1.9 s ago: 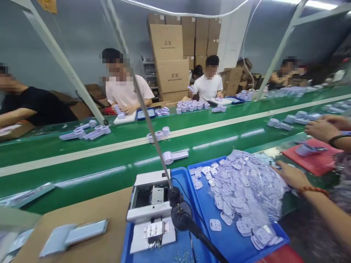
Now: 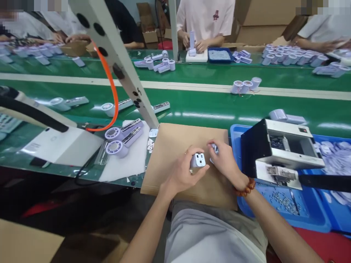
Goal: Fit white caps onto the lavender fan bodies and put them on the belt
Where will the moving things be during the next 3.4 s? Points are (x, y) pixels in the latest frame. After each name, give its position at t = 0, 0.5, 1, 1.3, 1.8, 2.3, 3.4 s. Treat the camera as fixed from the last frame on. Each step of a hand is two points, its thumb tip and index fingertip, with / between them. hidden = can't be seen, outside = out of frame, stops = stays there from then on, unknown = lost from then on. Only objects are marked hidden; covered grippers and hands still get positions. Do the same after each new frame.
pale blue fan body: (197, 161) (187, 162) (188, 161) (163, 138) (158, 124) (173, 133) (187, 160)
pale blue fan body: (160, 108) (160, 108) (160, 108) (160, 108) (177, 109) (188, 137) (189, 151)
white end cap: (214, 148) (215, 146) (196, 165) (176, 152) (169, 148) (187, 153) (202, 168)
white end cap: hidden hidden hidden hidden (205, 146) (205, 146) (196, 151)
left hand: (207, 166)/(203, 154) (215, 181)/(199, 154) (217, 187)/(206, 163) (181, 160)/(173, 149) (172, 154)/(166, 144) (191, 161)/(181, 141) (209, 183)/(201, 151)
right hand: (205, 143)/(207, 148) (210, 147)/(215, 141) (190, 152)/(197, 165) (171, 122)/(174, 135) (178, 115)/(181, 110) (186, 144)/(184, 143) (186, 144)/(199, 152)

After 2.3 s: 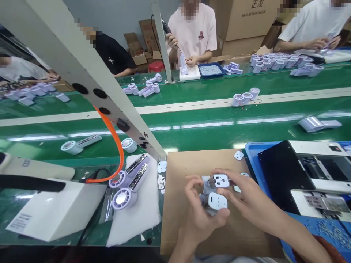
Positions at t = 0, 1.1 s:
pale blue fan body: (213, 204) (233, 220)
pale blue fan body: (216, 182) (225, 205)
white end cap: (218, 201) (240, 217)
white end cap: (237, 188) (233, 203)
left hand: (227, 214)/(205, 183) (261, 246)/(229, 189)
right hand: (213, 188)/(206, 180) (227, 208)/(236, 202)

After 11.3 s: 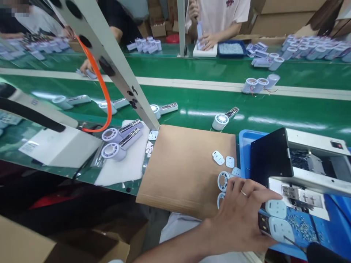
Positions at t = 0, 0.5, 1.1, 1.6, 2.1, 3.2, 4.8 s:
pale blue fan body: (263, 223) (239, 95) (250, 106) stops
pale blue fan body: (262, 205) (222, 91) (243, 98) stops
pale blue fan body: (225, 118) (225, 118) (231, 118) (185, 116) (184, 113) (221, 201) (243, 219)
pale blue fan body: (163, 110) (163, 110) (163, 110) (163, 110) (170, 110) (225, 185) (236, 198)
white end cap: (236, 172) (236, 172) hidden hidden hidden hidden (250, 200)
left hand: (283, 237)/(279, 195) (221, 108)/(220, 89) (242, 120)/(239, 112) (188, 125)/(187, 116) (194, 115)/(189, 107) (231, 204)/(232, 180) (251, 231)/(239, 192)

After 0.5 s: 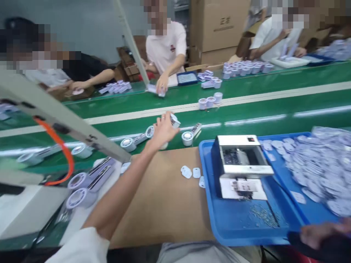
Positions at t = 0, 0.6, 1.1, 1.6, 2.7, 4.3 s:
pale blue fan body: (169, 128) (180, 133) stops
pale blue fan body: (159, 127) (177, 127) stops
pale blue fan body: (191, 135) (194, 135) (155, 144) (154, 141) (184, 219) (210, 230)
pale blue fan body: (133, 142) (133, 142) (133, 142) (141, 142) (179, 203) (192, 212)
white end cap: (202, 182) hidden hidden hidden hidden (189, 211)
left hand: (179, 131)/(175, 117) (203, 135)/(199, 128) (158, 152)/(156, 144) (162, 141)/(158, 135) (193, 220)/(182, 196) (220, 241)/(196, 205)

